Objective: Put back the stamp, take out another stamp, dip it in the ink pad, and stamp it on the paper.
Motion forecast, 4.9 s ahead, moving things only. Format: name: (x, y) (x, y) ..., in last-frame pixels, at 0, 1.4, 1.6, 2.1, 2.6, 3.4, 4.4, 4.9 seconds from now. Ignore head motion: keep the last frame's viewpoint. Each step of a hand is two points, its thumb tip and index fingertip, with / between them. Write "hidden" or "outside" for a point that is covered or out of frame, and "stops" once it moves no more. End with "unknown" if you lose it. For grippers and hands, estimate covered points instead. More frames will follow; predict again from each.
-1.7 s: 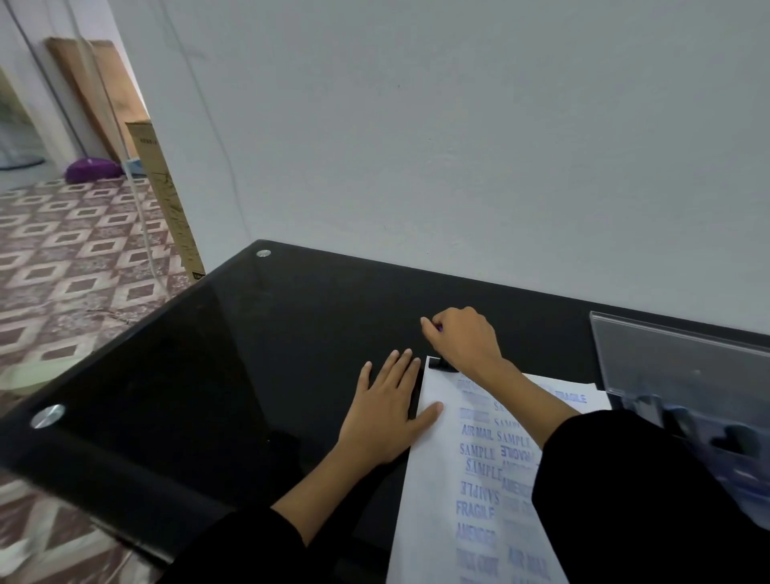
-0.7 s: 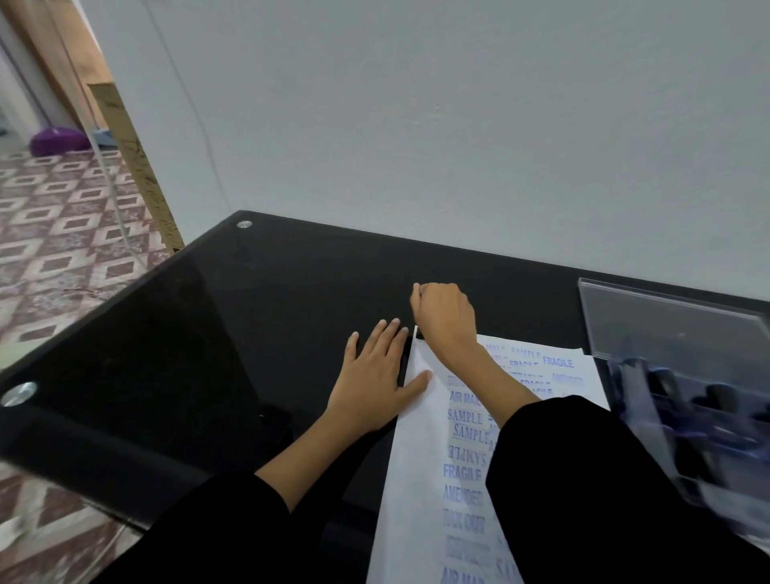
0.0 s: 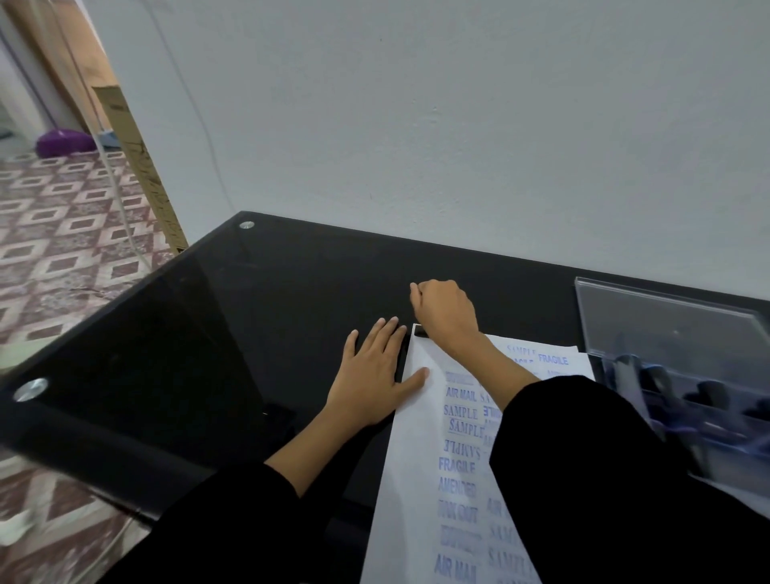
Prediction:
black-handled rubber stamp: (425, 325) outside outside outside outside outside outside outside
left hand: (423, 363)/(402, 319) outside outside outside outside/(761, 556) outside/(749, 548) outside/(751, 553) outside/(748, 555)
right hand: (415, 277)/(421, 306) outside outside outside outside outside outside outside

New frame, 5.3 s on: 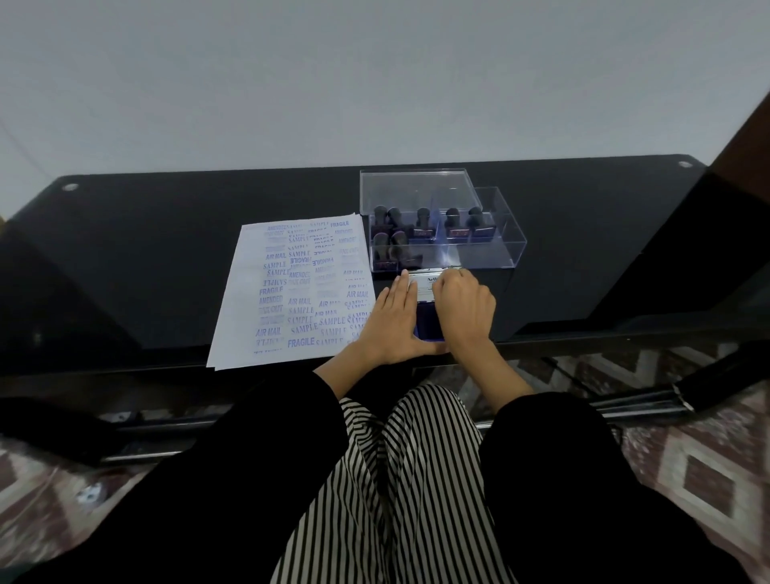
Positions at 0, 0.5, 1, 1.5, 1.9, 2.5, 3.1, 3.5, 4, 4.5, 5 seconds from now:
black-handled rubber stamp: (446, 308) (448, 308) (450, 305) (447, 304) (451, 308) (446, 300) (428, 304) (427, 304) (423, 306) (322, 211) (254, 212)
left hand: (450, 343)/(412, 275) (450, 340)/(411, 274) (450, 340)/(409, 274) (450, 342)/(410, 275) (451, 341)/(411, 274) (453, 342)/(410, 273) (451, 341)/(414, 269) (449, 341)/(413, 269) (446, 342)/(415, 270) (276, 234)/(278, 215) (234, 239)/(228, 220)
right hand: (451, 275)/(449, 294) (452, 282)/(452, 299) (453, 284)/(454, 300) (448, 273)/(449, 291) (451, 298)/(456, 313) (444, 275)/(447, 296) (422, 269)/(429, 291) (418, 271)/(425, 284) (415, 277)/(423, 298) (301, 160)/(314, 188) (239, 186)/(244, 203)

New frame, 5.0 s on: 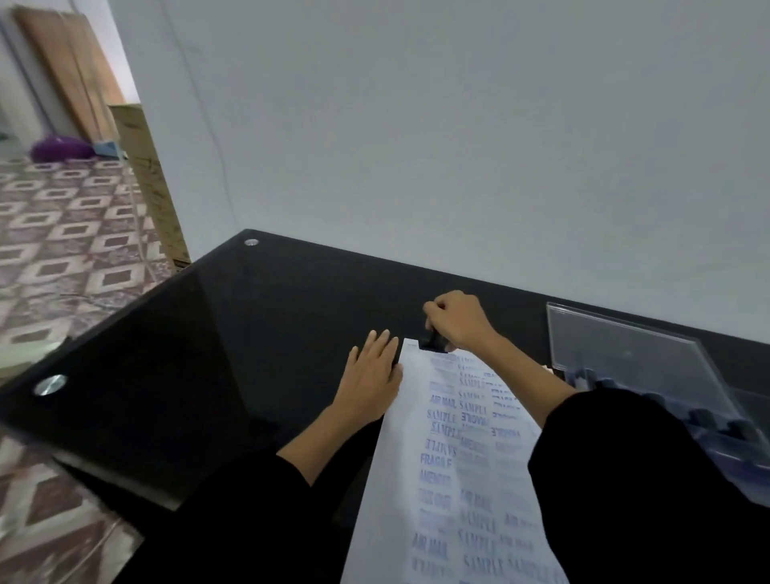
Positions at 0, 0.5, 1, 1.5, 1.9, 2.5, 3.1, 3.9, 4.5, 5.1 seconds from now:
black-handled rubber stamp: (434, 338) (421, 343) (417, 351) (409, 351) (410, 352) (413, 350) (413, 351) (446, 327) (659, 400) (713, 465)
left hand: (397, 359)/(394, 330) (404, 367)/(391, 334) (405, 366)/(392, 333) (407, 367)/(393, 335) (407, 367)/(393, 336) (406, 367)/(392, 335) (406, 366)/(393, 336) (406, 368)/(391, 336) (471, 372)/(467, 349) (660, 463)/(643, 412)
right hand: (428, 304)/(427, 326) (413, 306)/(415, 328) (410, 315)/(414, 336) (411, 318)/(409, 334) (414, 313)/(413, 333) (417, 313)/(415, 334) (416, 314)/(415, 335) (455, 290)/(452, 315) (656, 357)/(678, 368) (708, 454)/(692, 428)

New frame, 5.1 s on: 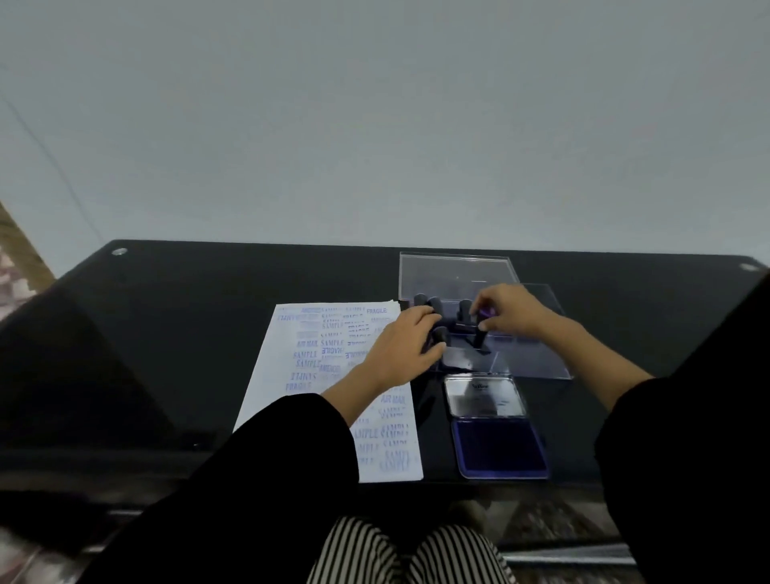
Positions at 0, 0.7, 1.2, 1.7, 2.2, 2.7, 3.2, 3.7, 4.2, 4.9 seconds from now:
black-handled rubber stamp: (480, 332) (474, 334) (470, 343) (473, 352) stops
black rubber stamp with purple top: (440, 341) (440, 341) (440, 341) (440, 341) (466, 317) (508, 363) (525, 436) (517, 433) (508, 441) (503, 432)
left hand: (444, 339)/(438, 310) (458, 355)/(436, 309) (458, 358)/(435, 309) (460, 364)/(436, 306) (462, 343)/(439, 287) (467, 382)/(465, 350) (487, 477)/(464, 399) (493, 486)/(453, 389) (494, 469)/(452, 392) (493, 468)/(452, 393)
right hand: (478, 326)/(472, 313) (487, 322)/(461, 325) (466, 329)/(459, 325) (433, 331)/(453, 329) (454, 308)/(471, 303) (495, 364)/(501, 344) (508, 442)/(516, 415) (507, 432)/(509, 418) (499, 426)/(504, 423) (499, 410)/(507, 423)

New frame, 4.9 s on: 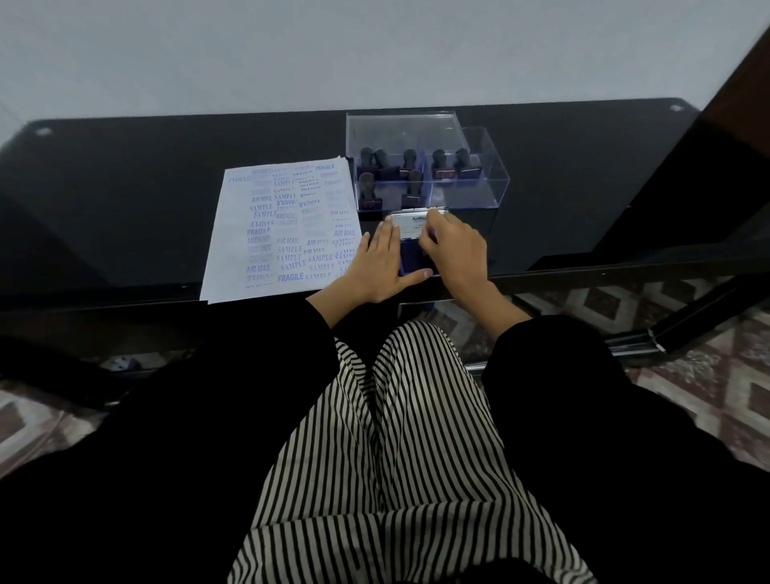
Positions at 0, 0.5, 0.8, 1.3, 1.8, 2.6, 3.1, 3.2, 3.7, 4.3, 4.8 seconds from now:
black rubber stamp with purple top: (433, 242) (432, 243) (430, 241) (429, 240) (430, 241) (426, 239) (427, 237) (426, 236) (427, 238) (425, 230) (301, 140)
left hand: (426, 271)/(394, 222) (427, 271)/(392, 221) (426, 271)/(392, 221) (427, 271)/(392, 221) (428, 271)/(392, 222) (428, 269)/(392, 221) (427, 271)/(392, 222) (427, 270)/(392, 221) (428, 270)/(392, 221) (428, 268)/(392, 220) (275, 196)/(259, 169)
right hand: (429, 224)/(436, 234) (429, 223)/(434, 233) (429, 224)/(435, 231) (430, 227)/(434, 233) (429, 228)/(434, 236) (427, 226)/(433, 231) (426, 226)/(435, 231) (425, 225)/(433, 231) (427, 226)/(436, 235) (425, 226)/(434, 229) (312, 122)/(325, 134)

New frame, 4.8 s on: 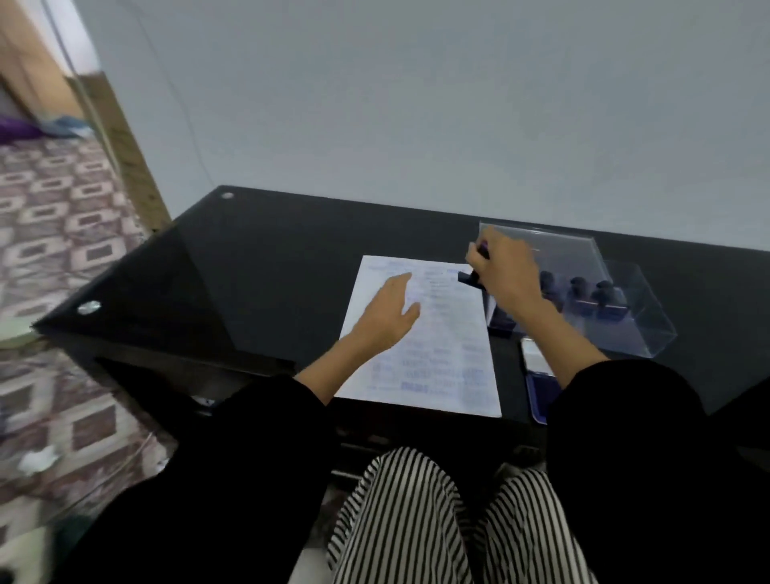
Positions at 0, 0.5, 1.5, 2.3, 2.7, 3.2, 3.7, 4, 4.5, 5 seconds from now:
black rubber stamp with purple top: (476, 271) (376, 258) (368, 268) (368, 268) (367, 269) (370, 266) (405, 245) (450, 258) (550, 275) (531, 302)
left hand: (418, 302)/(407, 272) (351, 277)/(347, 259) (357, 282)/(348, 261) (358, 282)/(348, 260) (358, 282)/(348, 260) (357, 283)/(348, 261) (348, 274)/(345, 260) (356, 274)/(361, 264) (514, 314)/(498, 263) (524, 332)/(505, 269)
right hand: (474, 244)/(485, 258) (371, 238)/(380, 246) (367, 249)/(372, 255) (368, 252)/(372, 256) (367, 254)/(370, 260) (368, 250)/(369, 255) (405, 227)/(411, 239) (449, 236)/(456, 249) (539, 266)/(560, 259) (519, 289)/(529, 283)

